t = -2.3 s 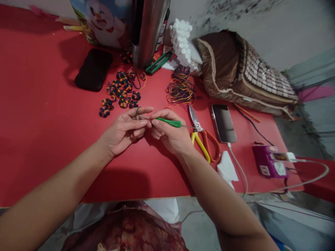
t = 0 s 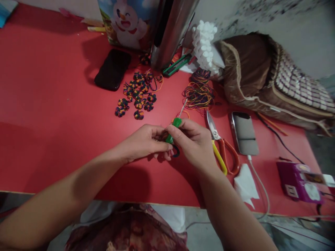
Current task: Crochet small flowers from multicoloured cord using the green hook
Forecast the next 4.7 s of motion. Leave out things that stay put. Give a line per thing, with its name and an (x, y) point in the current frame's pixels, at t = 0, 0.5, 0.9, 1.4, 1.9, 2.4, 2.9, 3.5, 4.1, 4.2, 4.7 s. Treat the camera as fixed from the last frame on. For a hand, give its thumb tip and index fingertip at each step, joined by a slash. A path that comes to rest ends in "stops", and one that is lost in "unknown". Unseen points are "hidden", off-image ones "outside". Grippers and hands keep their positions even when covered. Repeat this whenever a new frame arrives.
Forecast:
green crochet hook: (173, 132) (167, 121) (160, 114) (154, 110) (154, 112) (149, 111) (149, 111) (150, 111) (154, 114) (153, 113) (156, 112)
small crochet piece of multicoloured cord: (175, 151) (174, 139) (170, 130) (167, 123) (168, 125) (167, 124) (164, 123) (165, 123) (166, 126) stops
left hand: (175, 149)/(173, 150) (176, 138)/(170, 139) (174, 130)/(166, 128) (168, 123)/(162, 125) (170, 123)/(164, 125) (164, 121)/(161, 122) (163, 119)/(160, 121) (168, 121)/(160, 123) (175, 125)/(163, 128) (176, 125)/(163, 127) (172, 124)/(165, 128)

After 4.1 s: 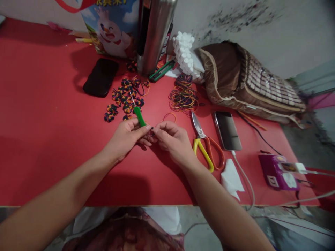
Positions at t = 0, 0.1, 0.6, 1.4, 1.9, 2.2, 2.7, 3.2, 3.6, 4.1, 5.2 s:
left hand: (160, 127)/(151, 130) (160, 128)/(151, 130) (157, 126)/(152, 131) (152, 132)/(151, 132) (153, 135)/(151, 131) (154, 135)/(150, 133) (157, 136)/(152, 133) (155, 135)/(151, 133) (157, 134)/(152, 132) (150, 131)/(150, 130) (153, 132)/(151, 131)

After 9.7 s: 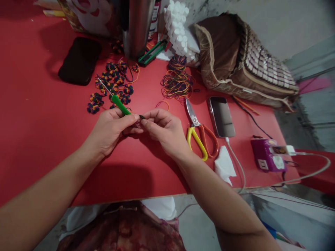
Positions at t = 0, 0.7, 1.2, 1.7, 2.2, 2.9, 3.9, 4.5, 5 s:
green crochet hook: (121, 107) (121, 106) (121, 107) (121, 106) (120, 106) (147, 123) (162, 126) (165, 125) (167, 126)
small crochet piece of multicoloured cord: (142, 117) (141, 118) (143, 117) (142, 117) (141, 116) (149, 140) (144, 131) (145, 129) (145, 128)
left hand: (142, 116)/(140, 120) (143, 116)/(139, 120) (143, 116)/(140, 120) (144, 115)/(140, 120) (143, 114)/(139, 120) (153, 138)/(148, 142) (154, 134)/(143, 124) (152, 125)/(143, 117) (147, 117)/(139, 111)
right hand: (139, 120)/(143, 119) (137, 121)/(141, 118) (136, 120)/(142, 119) (136, 122)/(141, 118) (137, 121)/(142, 118) (140, 126)/(145, 118) (144, 125)/(144, 119) (145, 122)/(147, 118) (146, 122)/(147, 119)

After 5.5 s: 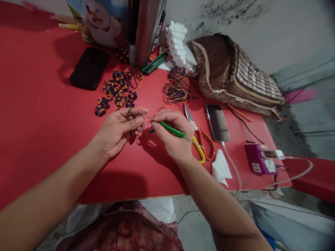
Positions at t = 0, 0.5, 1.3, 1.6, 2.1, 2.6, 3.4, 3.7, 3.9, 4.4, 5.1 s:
green crochet hook: (171, 129) (175, 126) (180, 125) (187, 124) (183, 122) (168, 125) (173, 126) (169, 125) (172, 124) (168, 125) (167, 125)
small crochet piece of multicoloured cord: (151, 130) (155, 124) (157, 124) (164, 125) (156, 125) (146, 129) (149, 129) (146, 129) (150, 126) (147, 121) (144, 122)
left hand: (151, 119)/(146, 112) (153, 117)/(149, 111) (138, 104)/(135, 109) (126, 94)/(127, 107) (148, 120)/(147, 133) (135, 105)/(140, 106) (143, 127)/(149, 128) (148, 132)/(150, 138) (147, 122)/(148, 122) (147, 116)/(148, 108) (149, 119)/(150, 105)
right hand: (151, 124)/(154, 122) (155, 120)/(158, 116) (159, 119)/(162, 115) (168, 118)/(172, 114) (158, 118)/(163, 113) (147, 126)/(152, 120) (150, 122)/(154, 117) (148, 123)/(152, 118) (151, 121)/(154, 117) (150, 118)/(152, 117) (148, 118)/(151, 116)

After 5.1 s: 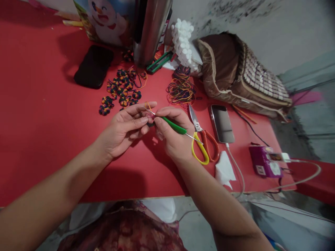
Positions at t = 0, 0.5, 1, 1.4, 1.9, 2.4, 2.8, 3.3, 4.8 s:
green crochet hook: (173, 125) (171, 128) (175, 125) (177, 125) (179, 126) (178, 127) (181, 126) (188, 128) (159, 139)
left hand: (155, 120)/(156, 105) (149, 106)/(153, 108) (147, 120)/(152, 113) (150, 111)/(152, 115) (150, 117)/(152, 114) (148, 121)/(151, 116) (151, 124)/(153, 116) (155, 128)/(154, 121) (148, 115)/(152, 107)
right hand: (154, 118)/(157, 116) (152, 120)/(155, 118) (157, 120)/(161, 118) (157, 122)/(162, 120) (156, 123)/(162, 120) (156, 126)/(160, 123) (160, 126)/(164, 122) (163, 128)/(167, 126) (148, 129)/(143, 126)

